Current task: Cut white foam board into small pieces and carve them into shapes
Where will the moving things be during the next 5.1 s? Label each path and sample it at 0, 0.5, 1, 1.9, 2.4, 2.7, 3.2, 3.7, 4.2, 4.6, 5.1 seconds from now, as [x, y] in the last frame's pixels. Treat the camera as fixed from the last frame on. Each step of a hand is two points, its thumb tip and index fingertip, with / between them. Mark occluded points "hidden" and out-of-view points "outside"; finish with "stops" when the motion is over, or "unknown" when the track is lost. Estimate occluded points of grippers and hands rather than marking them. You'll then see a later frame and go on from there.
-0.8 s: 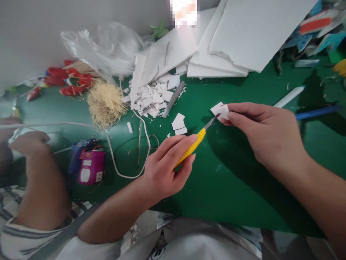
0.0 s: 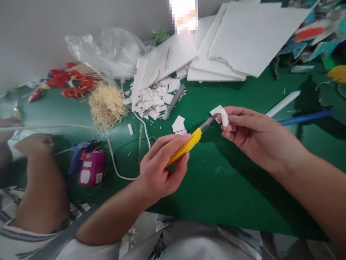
right hand: [223, 116]/[221, 113] [219, 117]/[214, 114] [223, 123]/[215, 115] [221, 114]/[220, 113] [221, 114]/[224, 113] [223, 113]/[226, 112] [223, 114]/[226, 114] [223, 115]/[225, 114] [223, 115]/[224, 114] stops

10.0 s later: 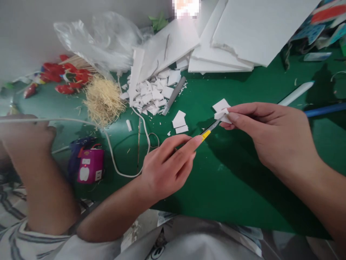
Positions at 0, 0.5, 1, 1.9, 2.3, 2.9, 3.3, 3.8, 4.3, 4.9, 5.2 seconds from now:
small white foam piece: [223, 116] [223, 117] [223, 117] [230, 116] [235, 114] [240, 116] [235, 118] [230, 116] [225, 118] stops
left hand: [188, 150]/[200, 141] [189, 154]/[201, 136] [189, 153]/[202, 137] [186, 154]/[202, 136] [189, 155]/[206, 139] [192, 156]/[208, 142] [190, 154]/[207, 138] [188, 153]/[203, 138] stops
right hand: [225, 114]/[226, 113] [223, 116]/[222, 114] [222, 116]/[223, 115] [229, 110]/[233, 108] [229, 109]/[229, 109] [233, 96]/[225, 118] [233, 109]/[215, 119] [230, 106]/[214, 109] [227, 110]/[216, 108] [223, 111]/[217, 113] [224, 109]/[223, 115]

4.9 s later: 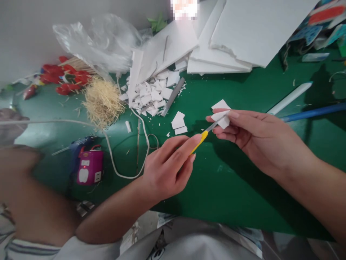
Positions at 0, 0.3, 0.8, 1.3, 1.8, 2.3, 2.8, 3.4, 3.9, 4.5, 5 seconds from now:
left hand: [187, 152]/[201, 140] [188, 153]/[200, 140] [187, 153]/[201, 139] [187, 156]/[203, 138] [187, 154]/[202, 139] [191, 155]/[202, 142] [192, 156]/[204, 143] stops
right hand: [222, 112]/[216, 115] [223, 111]/[221, 116] [223, 111]/[223, 116] [223, 109]/[223, 115] [222, 107]/[223, 116] [223, 112]/[226, 115] [222, 115]/[224, 115] [221, 117]/[222, 118] [221, 116]/[222, 118] [219, 116]/[223, 118] [221, 117]/[226, 114]

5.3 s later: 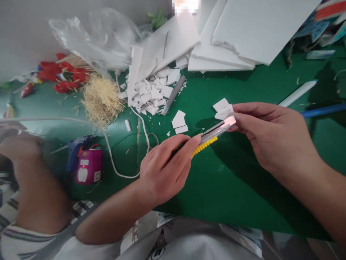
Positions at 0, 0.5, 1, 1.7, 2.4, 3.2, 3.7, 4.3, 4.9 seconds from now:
yellow utility knife: [203, 142] [199, 137] [199, 137] [199, 137] [197, 137] [197, 142] stops
small white foam piece: [225, 113] [226, 113] [226, 114] [226, 115] [224, 116] [222, 116] [220, 117] [219, 118] [226, 111]
left hand: [183, 151]/[201, 139] [181, 145]/[195, 137] [181, 144]/[195, 136] [180, 144]/[195, 136] [180, 144]/[193, 135] [189, 150]/[198, 136] [189, 153]/[204, 134] [189, 152]/[201, 136] [188, 155]/[203, 136]
right hand: [227, 116]/[232, 109] [228, 116]/[228, 110] [228, 116]/[229, 111] [228, 119]/[224, 115] [226, 117]/[223, 116] [222, 116]/[224, 110] [222, 117]/[223, 113] [221, 118]/[221, 115] [227, 112]/[228, 102]

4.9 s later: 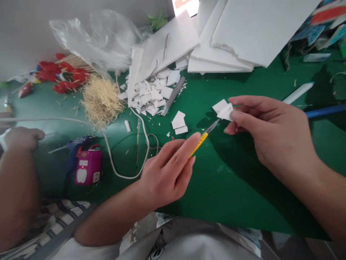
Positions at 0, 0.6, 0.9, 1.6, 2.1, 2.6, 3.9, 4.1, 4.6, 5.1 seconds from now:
small white foam piece: [226, 113] [229, 120] [230, 116] [226, 116] [229, 116] [223, 120] [219, 122] stops
right hand: [227, 114]/[228, 103] [222, 120]/[230, 116] [227, 114]/[224, 109] [227, 121]/[220, 107] [227, 119]/[222, 108] [223, 119]/[221, 108] [226, 124]/[216, 119] stops

